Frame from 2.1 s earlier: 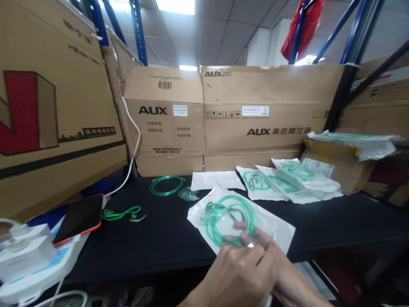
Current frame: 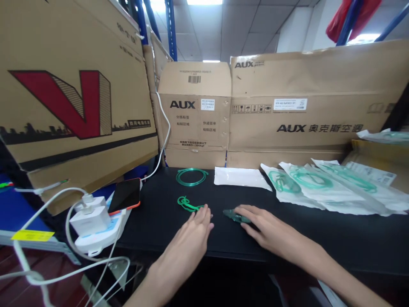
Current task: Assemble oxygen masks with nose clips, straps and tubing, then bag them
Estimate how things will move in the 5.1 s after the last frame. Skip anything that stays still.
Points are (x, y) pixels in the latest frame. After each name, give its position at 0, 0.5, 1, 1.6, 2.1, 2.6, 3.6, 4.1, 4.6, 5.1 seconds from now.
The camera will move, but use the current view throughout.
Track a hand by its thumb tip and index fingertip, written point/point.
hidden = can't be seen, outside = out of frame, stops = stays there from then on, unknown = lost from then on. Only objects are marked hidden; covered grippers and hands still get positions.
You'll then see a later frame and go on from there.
clear green oxygen mask: (237, 217) (249, 220) (246, 224) (242, 222) (242, 226) (247, 220) (247, 228) (245, 221) (249, 227) (249, 230)
green elastic strap: (190, 206) (204, 203) stops
small metal nose clip: hidden hidden (223, 223) (232, 222) (234, 219) (237, 207) (248, 222) (247, 217) (244, 219) (244, 220)
left hand: (208, 227)/(212, 211) (217, 224)/(224, 225) (215, 227)/(221, 228) (228, 221)/(231, 228) (231, 220)/(231, 222) (237, 214)/(229, 217) (247, 232)/(244, 231) (243, 225)/(238, 229) (243, 223)/(246, 227) (242, 223)/(242, 231)
right hand: (243, 224)/(232, 213) (251, 233)/(245, 212) (249, 233)/(242, 216) (242, 230)/(235, 216) (241, 232)/(233, 218) (240, 232)/(240, 217) (255, 218)/(256, 228) (243, 220)/(236, 208) (246, 219)/(244, 225) (246, 219)/(244, 232)

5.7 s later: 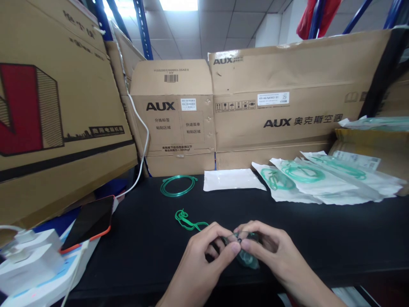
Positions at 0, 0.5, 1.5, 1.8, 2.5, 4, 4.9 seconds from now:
clear green oxygen mask: (247, 251) (248, 252) (249, 255) (250, 258) (244, 258) (244, 261) (252, 246)
small metal nose clip: (239, 240) (240, 242) (241, 248) (247, 250) (246, 264) (244, 268) (251, 247)
left hand: (238, 242)/(237, 250) (238, 248)/(237, 255) (234, 258)/(237, 263) (243, 263)/(243, 259) (244, 263)/(245, 264) (243, 261)/(241, 275) (236, 249)/(244, 248)
right hand: (240, 242)/(237, 245) (239, 243)/(239, 248) (239, 250)/(243, 257) (249, 244)/(246, 252) (247, 266)/(251, 270) (243, 261)/(250, 280) (244, 255)/(240, 231)

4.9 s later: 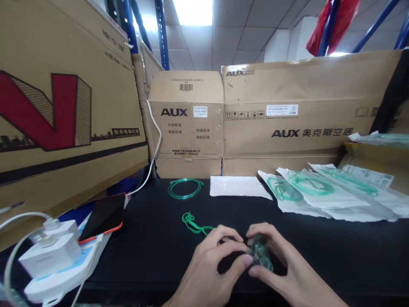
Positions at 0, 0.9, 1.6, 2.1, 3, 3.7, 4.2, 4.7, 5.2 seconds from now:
clear green oxygen mask: (259, 253) (262, 226) (262, 226) (262, 226) (262, 226) (262, 226) (257, 237) (247, 241) (247, 242)
green elastic strap: (194, 225) (194, 225) (213, 239) (229, 248) (210, 245) (205, 228) (202, 226) stops
small metal nose clip: (258, 254) hidden hidden hidden hidden hidden (256, 231) (250, 254) (251, 254)
left hand: (243, 255)/(251, 255) (182, 221)/(188, 224) (178, 219)/(182, 216) (236, 248)/(242, 244) (190, 230)/(191, 243) (235, 254)/(244, 259) (235, 250)/(242, 249) (230, 245)/(236, 250) (229, 245)/(235, 249)
right hand: (251, 261)/(247, 237) (194, 224)/(199, 226) (236, 240)/(240, 246) (234, 252)/(229, 253) (242, 255)/(242, 266) (245, 254)/(242, 261) (247, 229)/(254, 228) (247, 236)/(241, 225) (246, 239)/(244, 228)

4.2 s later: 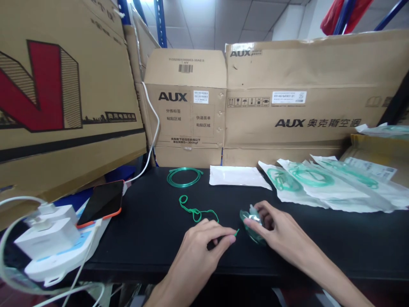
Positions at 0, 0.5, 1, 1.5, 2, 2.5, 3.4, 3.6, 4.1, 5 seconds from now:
clear green oxygen mask: (255, 225) (245, 229) (246, 229) (239, 235) (241, 243) (242, 241) (238, 241) stops
green elastic strap: (200, 213) (199, 214) (200, 213) (199, 212) (200, 213) (201, 213) (210, 222) (210, 221) (211, 219) (236, 233)
small metal nose clip: (254, 219) (248, 241) (249, 241) hidden hidden hidden hidden hidden hidden hidden
left hand: (233, 237)/(239, 236) (229, 232)/(234, 237) (227, 232)/(233, 236) (223, 232)/(228, 237) (225, 235)/(232, 246) (227, 236)/(231, 248) (228, 244)/(238, 237) (229, 243)/(237, 236) (227, 241)/(236, 236) (227, 239)/(232, 235)
right hand: (245, 217)/(252, 216) (246, 224)/(240, 213) (245, 227)/(242, 216) (245, 241)/(239, 228) (241, 238)/(236, 237) (236, 233)/(237, 242) (241, 240)/(238, 244) (244, 239)/(240, 242) (241, 242)/(242, 236) (278, 221)/(278, 228)

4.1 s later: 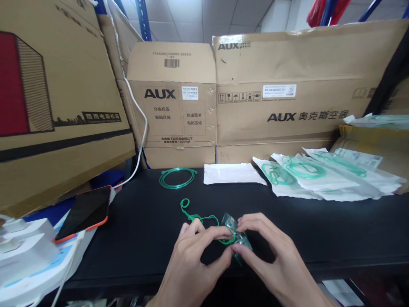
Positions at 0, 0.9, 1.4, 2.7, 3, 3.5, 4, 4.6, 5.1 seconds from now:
clear green oxygen mask: (236, 238) (236, 239) (232, 237) (230, 238) (231, 237) (233, 228) (231, 223) (234, 223) (233, 226)
green elastic strap: (206, 221) (232, 234) (199, 232) (197, 233) (196, 235) (206, 237) (214, 240) (223, 250) (223, 247)
left hand: (223, 243)/(232, 237) (223, 241)/(229, 235) (187, 219)/(193, 213) (186, 213)/(188, 218) (188, 217)/(192, 222) (200, 215)/(203, 220) (217, 223)/(215, 232) (221, 233)/(225, 230) (207, 220)/(211, 221)
right hand: (238, 242)/(238, 237) (274, 219)/(274, 226) (235, 256)/(223, 232) (240, 251)/(223, 234) (242, 253)/(224, 235) (242, 238)/(227, 219) (232, 246)/(229, 234) (240, 243)/(229, 240) (243, 232)/(227, 218)

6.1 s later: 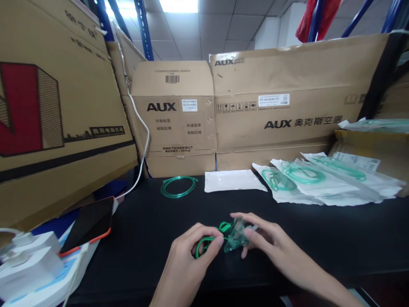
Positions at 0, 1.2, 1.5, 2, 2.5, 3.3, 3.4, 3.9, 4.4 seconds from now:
clear green oxygen mask: (237, 235) (233, 236) (234, 234) (234, 236) (233, 236) (232, 236) (232, 236) (232, 235) (265, 203)
green elastic strap: (208, 241) (207, 244) (209, 246) (211, 248) (208, 252) (236, 239) (240, 235) (215, 254) (233, 228)
left hand: (219, 236)/(221, 245) (224, 243)/(225, 250) (228, 247)/(229, 246) (228, 246)/(231, 246) (229, 249)/(233, 247) (226, 243)/(226, 243) (226, 243)/(226, 244) (224, 244)/(226, 240) (213, 248)/(214, 245)
right hand: (243, 229)/(229, 216) (238, 243)/(235, 246) (238, 243)/(233, 251) (244, 242)/(240, 251) (241, 247)/(230, 250) (263, 229)/(259, 235) (272, 224)/(268, 227) (270, 226)/(263, 219) (263, 209)/(258, 199)

